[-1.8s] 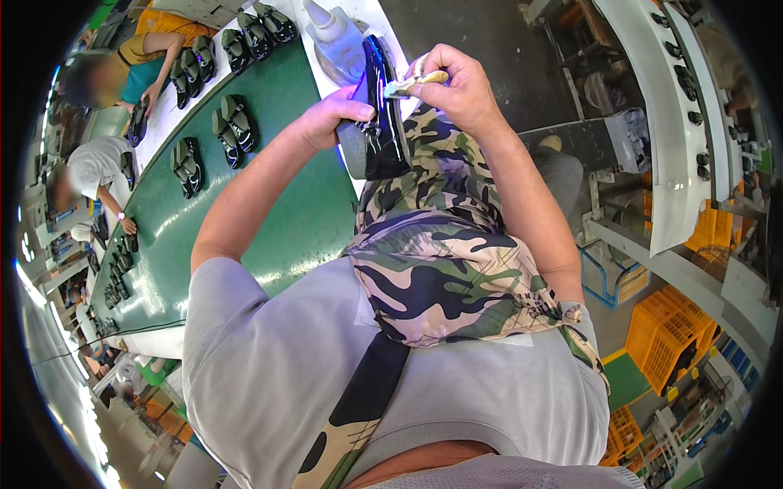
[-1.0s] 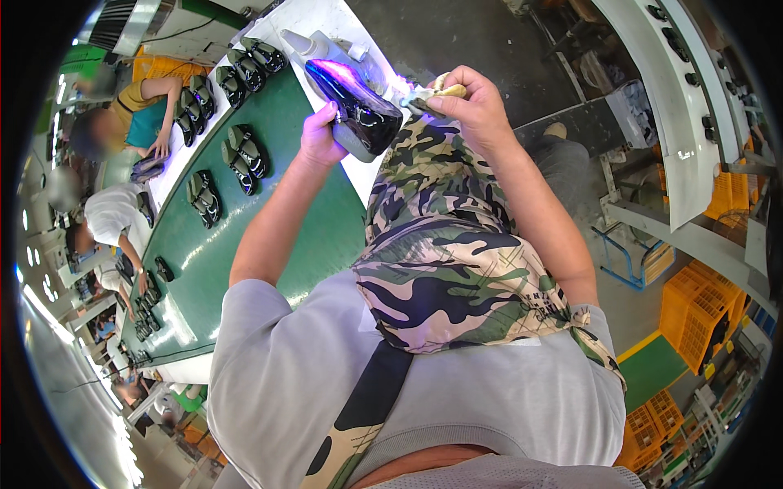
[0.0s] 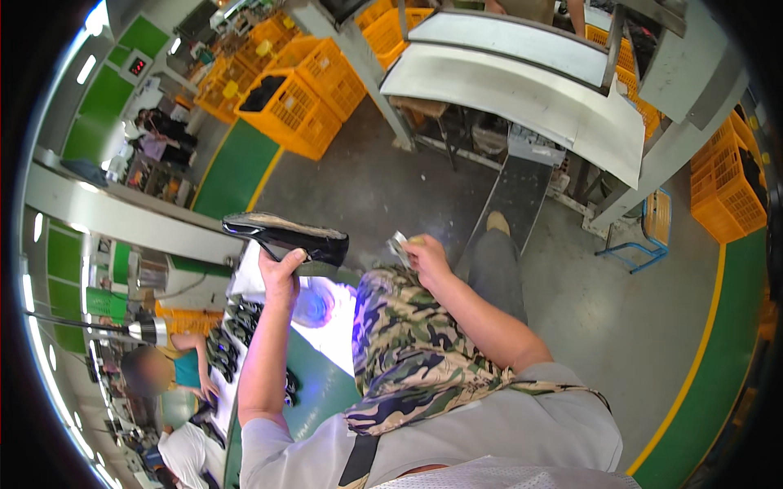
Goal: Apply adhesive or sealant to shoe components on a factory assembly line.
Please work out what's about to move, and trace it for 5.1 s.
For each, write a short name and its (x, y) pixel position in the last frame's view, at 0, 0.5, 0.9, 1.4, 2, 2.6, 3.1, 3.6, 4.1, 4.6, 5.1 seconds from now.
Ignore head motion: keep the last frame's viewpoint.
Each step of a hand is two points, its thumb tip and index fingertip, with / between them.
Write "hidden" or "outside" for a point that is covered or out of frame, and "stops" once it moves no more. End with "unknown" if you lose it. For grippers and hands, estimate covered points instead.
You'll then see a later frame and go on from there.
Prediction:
small wooden-handled brush with cloth: (403, 248) (430, 247) (431, 251) (453, 238) (437, 221) (403, 232) (380, 245) (391, 239) (348, 252) (312, 266) (315, 280)
glossy black shoe on a last: (289, 238) outside hidden hidden hidden hidden hidden hidden hidden hidden hidden
glossy black shoe on a last: (291, 381) (291, 381) (291, 381) (291, 381) (291, 381) (277, 362) (315, 402) (323, 400) (254, 339) (268, 354) (275, 351)
left hand: (299, 252)/(283, 227) outside outside (345, 307)/(336, 297) (302, 363)/(291, 371) (293, 353)/(285, 355) (355, 400)/(333, 392) (339, 398)/(339, 396) (304, 324)/(281, 308) (305, 321)/(284, 310) (308, 316)/(293, 306)
right hand: (401, 245)/(409, 244) (430, 243)/(436, 244) (429, 249)/(436, 248) (454, 231)/(453, 232) (438, 213)/(436, 216) (404, 226)/(403, 226) (380, 237)/(380, 237) (390, 232)/(394, 230) (348, 245)/(353, 244) (310, 270)/(314, 260) (313, 284)/(316, 275)

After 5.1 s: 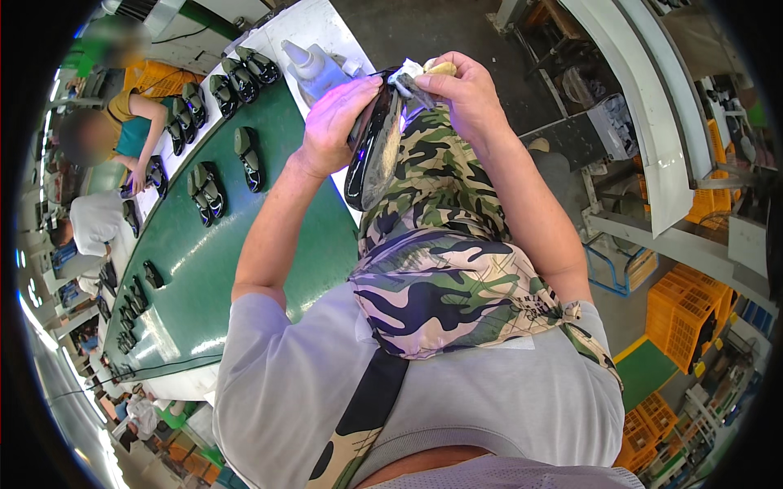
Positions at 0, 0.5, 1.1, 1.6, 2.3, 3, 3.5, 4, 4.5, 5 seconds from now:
small wooden-handled brush with cloth: (423, 75) (395, 77) (358, 67) (353, 59) (357, 90) (358, 133) (374, 143) (382, 119) (408, 108) (466, 100)
glossy black shoe on a last: (373, 141) (353, 133) (333, 133) (326, 158) (329, 164) (326, 147) (335, 149) (326, 142) (340, 123) (384, 61)
left hand: (379, 110)/(378, 86) (347, 114)/(348, 85) (334, 172)/(330, 135) (333, 198)/(339, 150) (327, 175)/(353, 144) (317, 143)/(340, 128) (323, 138)/(345, 132) (299, 135)/(328, 119) (318, 125)/(331, 100) (389, 85)/(371, 41)
right hand: (420, 78)/(428, 71) (391, 83)/(399, 74) (352, 71)/(360, 60) (349, 66)/(359, 57) (357, 94)/(367, 84) (359, 139)/(367, 125) (378, 149)/(390, 134) (385, 128)/(398, 117) (406, 111)/(417, 105) (471, 104)/(478, 103)

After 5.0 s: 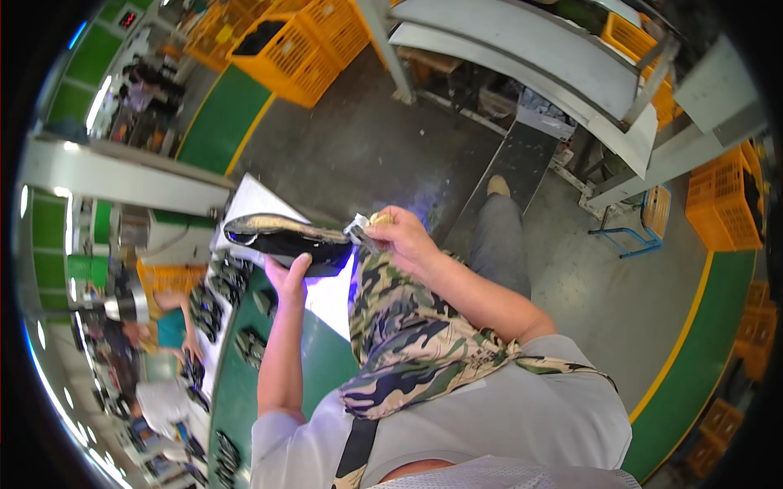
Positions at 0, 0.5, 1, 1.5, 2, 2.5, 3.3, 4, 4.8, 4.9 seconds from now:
small wooden-handled brush with cloth: (366, 226) (432, 199) (435, 196) (449, 196) (461, 186) (439, 180) (316, 248) (318, 252) (328, 241) (331, 238)
glossy black shoe on a last: (291, 242) (344, 76) outside (451, 6) (457, 20) stops
glossy black shoe on a last: (263, 302) (263, 302) (263, 302) (263, 302) (263, 302) (277, 300) (273, 305) (302, 353) (307, 350) (295, 346)
left hand: (305, 255)/(282, 226) (348, 73)/(334, 61) outside (443, 106)/(435, 75) (316, 331)/(300, 329) (292, 282)/(275, 289) (301, 298)/(279, 296) (342, 349)/(322, 335) (325, 347)/(332, 340) (311, 343)/(315, 331)
right hand: (370, 228)/(377, 222) (435, 193)/(440, 195) (435, 194)/(441, 198) (447, 193)/(451, 194) (465, 180)/(462, 183) (441, 172)/(438, 172) (317, 245)/(318, 241) (320, 248)/(317, 247) (330, 235)/(334, 230) (332, 234)/(335, 230)

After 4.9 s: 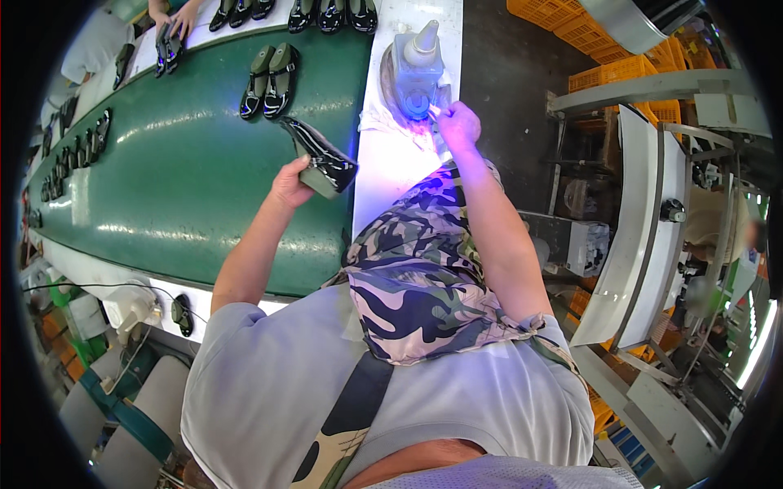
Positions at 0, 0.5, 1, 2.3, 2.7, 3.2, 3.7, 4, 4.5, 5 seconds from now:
small wooden-handled brush with cloth: (437, 111) (482, 95) (483, 101) (506, 124) (488, 126) (452, 154) (455, 182) (469, 173) (486, 172) (537, 184)
glossy black shoe on a last: (321, 159) (394, 142) (426, 173) (428, 174) (420, 179) (409, 162) (398, 150) (396, 140) (416, 133) (500, 118)
left hand: (309, 156)/(321, 148) (386, 128)/(391, 94) (412, 141)/(434, 114) (394, 198)/(415, 164) (403, 194)/(421, 167) (400, 149)/(410, 150) (387, 127)/(402, 133) (381, 115)/(401, 119) (400, 117)/(413, 100) (493, 130)/(502, 90)
right hand: (443, 112)/(448, 113) (482, 98)/(492, 98) (482, 105)/(492, 103) (500, 126)/(510, 122) (486, 129)/(500, 131) (451, 160)/(464, 156) (455, 189)/(469, 185) (466, 178)/(478, 177) (486, 173)/(494, 173) (537, 186)/(539, 189)

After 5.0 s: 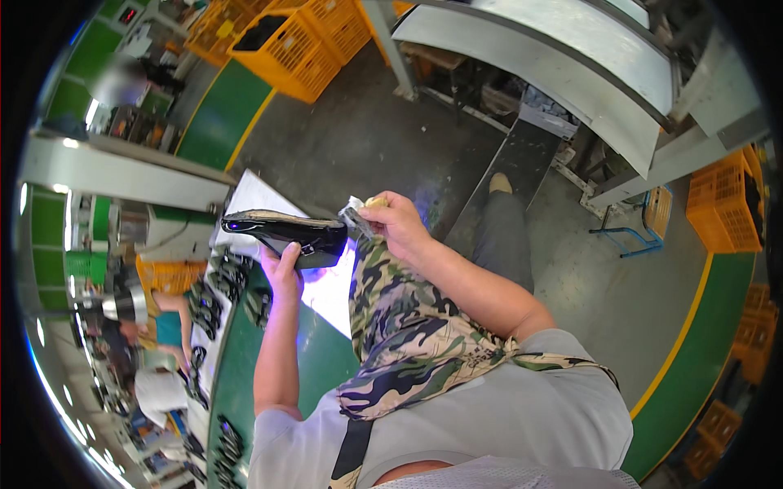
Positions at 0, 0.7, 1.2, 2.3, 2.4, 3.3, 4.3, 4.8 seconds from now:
small wooden-handled brush with cloth: (363, 209) (439, 189) (445, 191) (456, 177) (465, 179) (405, 183) (368, 190) (313, 215)
glossy black shoe on a last: (288, 236) outside outside stops
glossy black shoe on a last: (259, 303) (259, 303) hidden (276, 294) (277, 293) (298, 363) (317, 337) (283, 303)
glossy black shoe on a last: (261, 323) (261, 323) hidden (245, 327) (244, 325) (263, 383) stops
left hand: (295, 244)/(277, 220) outside (507, 3)/outside (280, 283)/(266, 288) (280, 281)/(268, 287) (331, 378)/(316, 365) (322, 340)/(325, 335) (307, 287)/(284, 274)
right hand: (363, 212)/(372, 206) (440, 187)/(447, 188) (446, 190)/(451, 188) (456, 168)/(457, 169) (465, 168)/(465, 169) (405, 174)/(407, 176) (370, 181)/(374, 183) (314, 218)/(320, 208)

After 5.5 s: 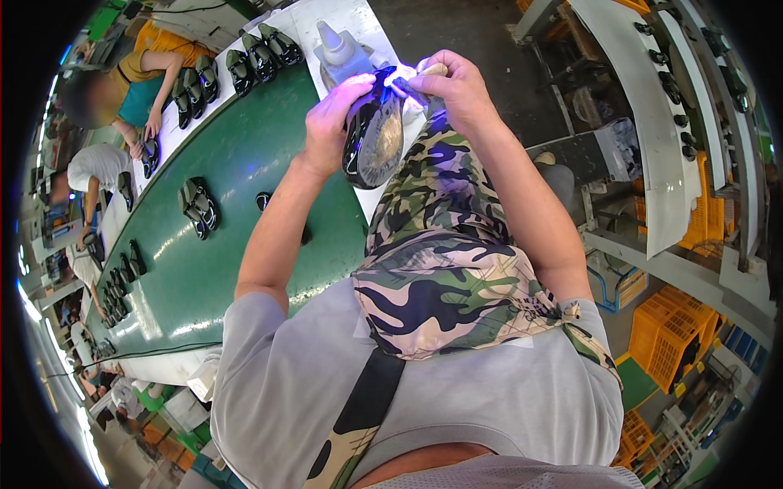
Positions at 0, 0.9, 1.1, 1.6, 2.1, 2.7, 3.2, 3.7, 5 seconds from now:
small wooden-handled brush with cloth: (416, 75) (422, 65) (424, 64) (415, 87) (409, 115) (428, 129) (435, 109) (464, 108) (507, 138)
glossy black shoe on a last: (374, 130) (388, 135) (385, 144) (377, 149) (376, 139) (369, 130) (364, 122) (373, 97) hidden
left hand: (372, 110)/(370, 86) (379, 178)/(381, 136) (378, 186)/(387, 137) (373, 166)/(392, 136) (368, 135)/(387, 125) (356, 118)/(372, 110) (341, 107)/(361, 97) (377, 109)/(366, 81) unknown
right hand: (412, 80)/(422, 72) (418, 75)/(431, 67) (422, 72)/(434, 66) (417, 93)/(429, 85) (409, 122)/(422, 113) (430, 136)/(444, 126) (433, 109)/(442, 105) (458, 109)/(468, 107) (507, 134)/(510, 138)

